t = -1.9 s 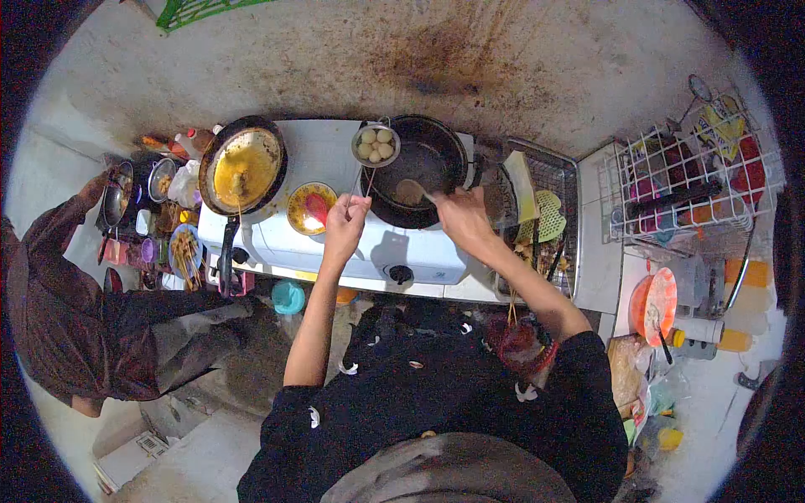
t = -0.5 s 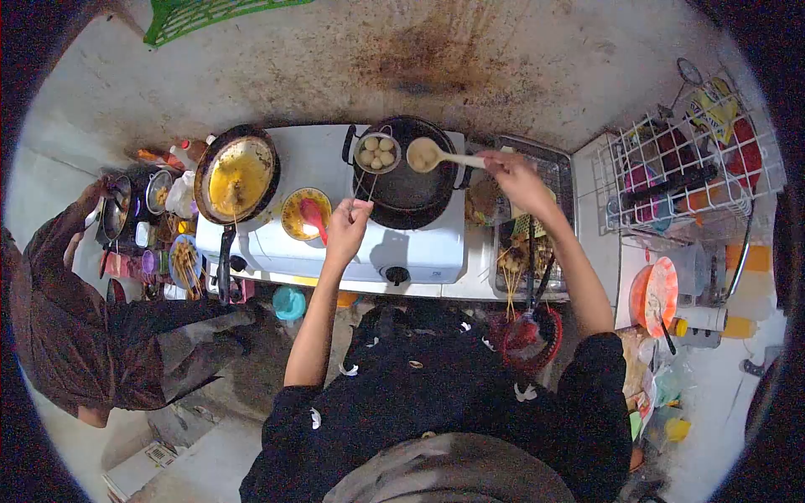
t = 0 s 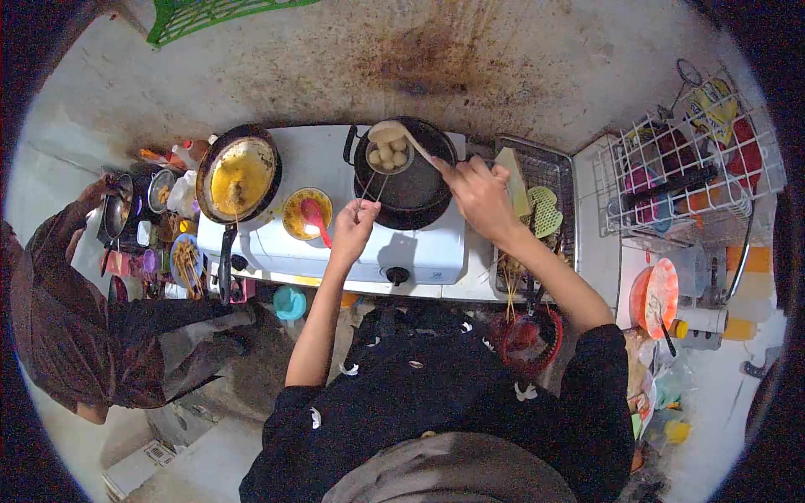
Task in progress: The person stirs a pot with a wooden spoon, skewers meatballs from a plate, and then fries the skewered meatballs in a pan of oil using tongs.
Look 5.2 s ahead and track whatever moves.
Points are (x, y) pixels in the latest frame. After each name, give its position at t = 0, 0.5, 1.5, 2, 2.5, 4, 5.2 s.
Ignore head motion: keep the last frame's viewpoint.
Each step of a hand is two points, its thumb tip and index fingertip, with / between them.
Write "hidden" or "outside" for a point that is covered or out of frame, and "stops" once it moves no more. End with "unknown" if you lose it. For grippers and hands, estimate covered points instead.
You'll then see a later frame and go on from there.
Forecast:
small metal strainer: (387, 160) (373, 151) (365, 151) (367, 151) (364, 147) (362, 142) (369, 158)
wooden spoon: (411, 140) (428, 159) (423, 166) (409, 192) (410, 186) (400, 180) (445, 131)
batch of meatballs: (389, 153) (374, 145) (367, 145) (367, 145) (365, 141) (365, 136) (370, 153)
left hand: (376, 206)/(374, 212) (365, 198)/(363, 204) (358, 201)/(359, 203) (359, 198)/(358, 205) (358, 196)/(356, 202) (350, 195)/(350, 197) (357, 210)/(355, 215)
right hand: (456, 187)/(439, 162) (443, 175)/(437, 163) (439, 179)/(435, 171) (429, 205)/(417, 190) (437, 192)/(430, 183) (421, 194)/(413, 182) (492, 155)/(481, 142)

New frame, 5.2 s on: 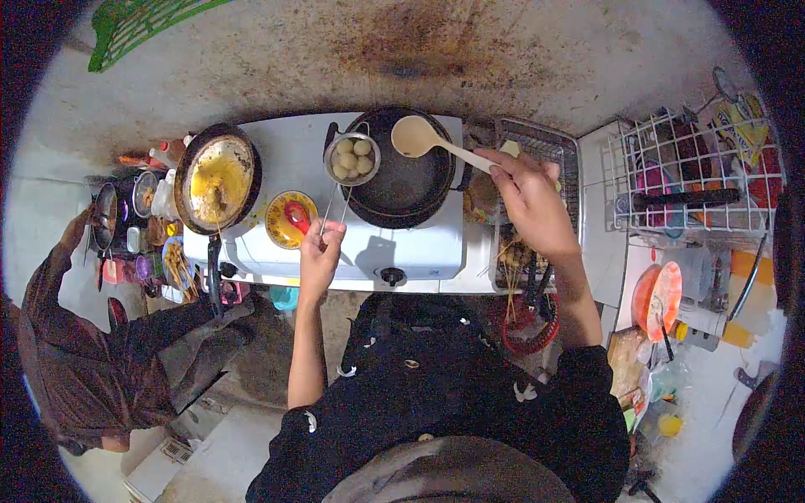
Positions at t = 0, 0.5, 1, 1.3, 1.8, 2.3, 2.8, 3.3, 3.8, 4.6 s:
small metal strainer: (351, 165) (352, 168) (363, 172) (363, 180) (371, 189) (381, 190) (383, 185) (383, 196) stops
wooden spoon: (440, 142) (445, 142) (417, 133) (422, 144) (430, 175) (421, 184) stops
batch of meatballs: (352, 158) (353, 162) (365, 165) (365, 172) (373, 182) (382, 182) (385, 179) (385, 190) (386, 184) (381, 185)
left hand: (342, 227)/(340, 231) (343, 230)/(341, 235) (352, 234)/(352, 234) (357, 240)/(354, 243) (364, 250)/(362, 250) (375, 247)/(373, 248) (376, 241)/(379, 239) stops
right hand: (498, 172)/(485, 154) (491, 177)/(478, 155) (462, 191)/(451, 158) (463, 197)/(453, 171) (453, 198)/(448, 182) (453, 229)/(454, 214) (449, 259)/(447, 242) (441, 270)/(440, 254) (442, 281)/(439, 265) (436, 282)/(434, 269)

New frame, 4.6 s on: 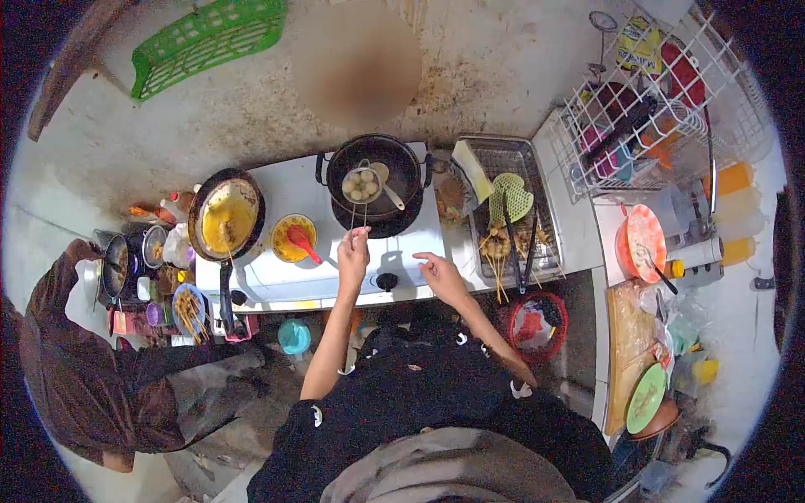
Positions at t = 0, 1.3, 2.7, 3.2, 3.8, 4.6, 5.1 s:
small metal strainer: (361, 191) (615, 366) (658, 381) (673, 367) (645, 346) (649, 325) (649, 325)
batch of meatballs: (361, 185) (617, 364) (646, 391) stops
left hand: (363, 229)/(369, 230) (598, 390)/(593, 389) (646, 383)/(652, 380) (662, 378)/(666, 371) (630, 356)/(642, 350) (636, 361)/(648, 349) (625, 379)/(633, 370)
right hand: (421, 265)/(417, 254) (602, 412)/(602, 402) (638, 444)/(641, 438) (634, 447)/(637, 441) (639, 423)/(644, 414) (638, 380)/(637, 374) (633, 387)/(633, 380)

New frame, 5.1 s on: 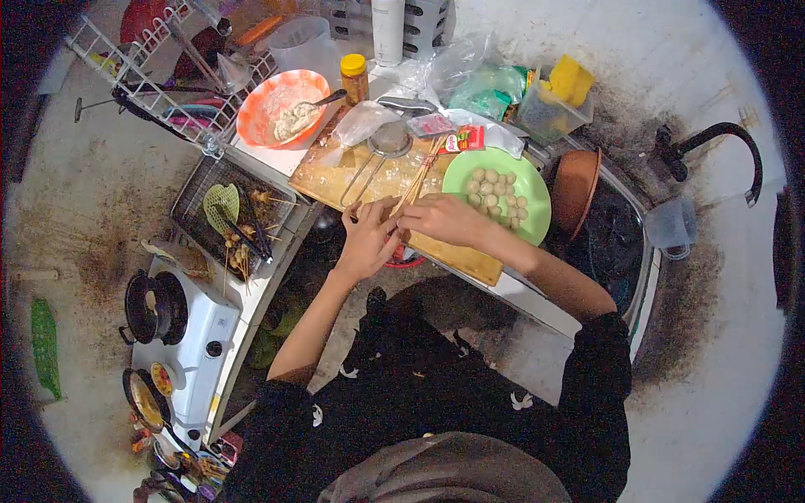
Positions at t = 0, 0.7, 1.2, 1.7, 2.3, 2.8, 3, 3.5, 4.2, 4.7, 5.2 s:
bamboo skewer: (415, 184) (478, 224) (532, 224) (530, 198) (520, 195) (517, 188) (518, 184) (515, 187) (513, 182) (511, 183) (514, 177)
left hand: (398, 233)/(402, 210) (399, 227)/(404, 206) (491, 264)/(498, 267) (464, 232)/(448, 179) stops
right hand: (417, 230)/(405, 224) (486, 258)/(492, 244) (509, 255)/(505, 247) (566, 236)/(561, 218) (555, 219)/(550, 212) (551, 205)/(547, 202) (556, 202)/(555, 203) (550, 202)/(550, 204) (546, 194)/(547, 195) (543, 195)/(543, 195) (540, 185)/(541, 186)

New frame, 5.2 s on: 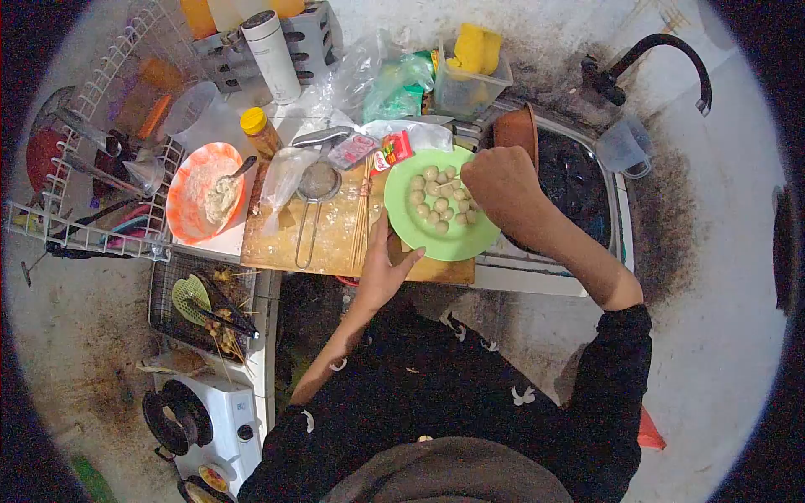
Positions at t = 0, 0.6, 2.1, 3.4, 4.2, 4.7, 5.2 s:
bamboo skewer: (453, 182) (463, 186) (521, 262) (500, 241) (482, 190) (475, 182) (466, 177)
pale round meatball: (445, 190) (449, 190) (503, 244) (502, 243) (480, 192) (476, 190) (463, 183)
left hand: (423, 250)/(387, 206) (423, 251)/(385, 205) (420, 234)/(388, 191) (419, 234)/(386, 191) stops
right hand: (483, 181)/(483, 181) (487, 186)/(488, 186) (548, 301)/(544, 282) (527, 280)/(525, 262) (506, 206)/(496, 194) (504, 191)/(496, 187) (494, 187)/(486, 182)

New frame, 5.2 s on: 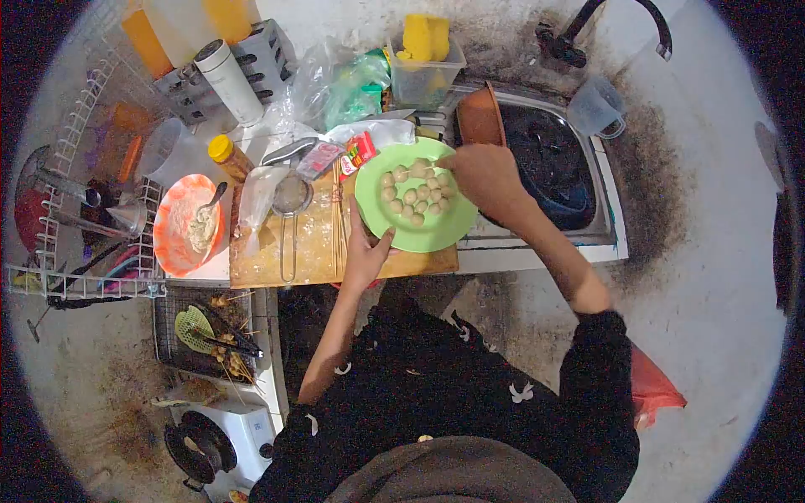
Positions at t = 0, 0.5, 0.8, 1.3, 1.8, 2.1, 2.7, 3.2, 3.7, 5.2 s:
bamboo skewer: (429, 166) (500, 244) (503, 241) (498, 235) (494, 233) (468, 198) (429, 177) (428, 182) (496, 231) (442, 219)
pale round meatball: (428, 172) (502, 245) (504, 240) (498, 235) (492, 232) (466, 198) (431, 182) (432, 183) (495, 230) (446, 219)
pale round meatball: (419, 167) (474, 232) (478, 229) (476, 226) (476, 227) (451, 192) (418, 179) (419, 182) (479, 230) (430, 220)
pale round meatball: hidden hidden hidden hidden hidden hidden (406, 179) (403, 182) (466, 229) (417, 220)
right hand: (459, 171)/(450, 167) (544, 265)/(534, 252) (544, 263)/(535, 248) (539, 253)/(528, 240) (535, 249)/(525, 235) (512, 210)/(500, 200) (460, 182)/(448, 177) (468, 191)/(453, 181) (541, 235)/(528, 228) (491, 225)/(478, 219)

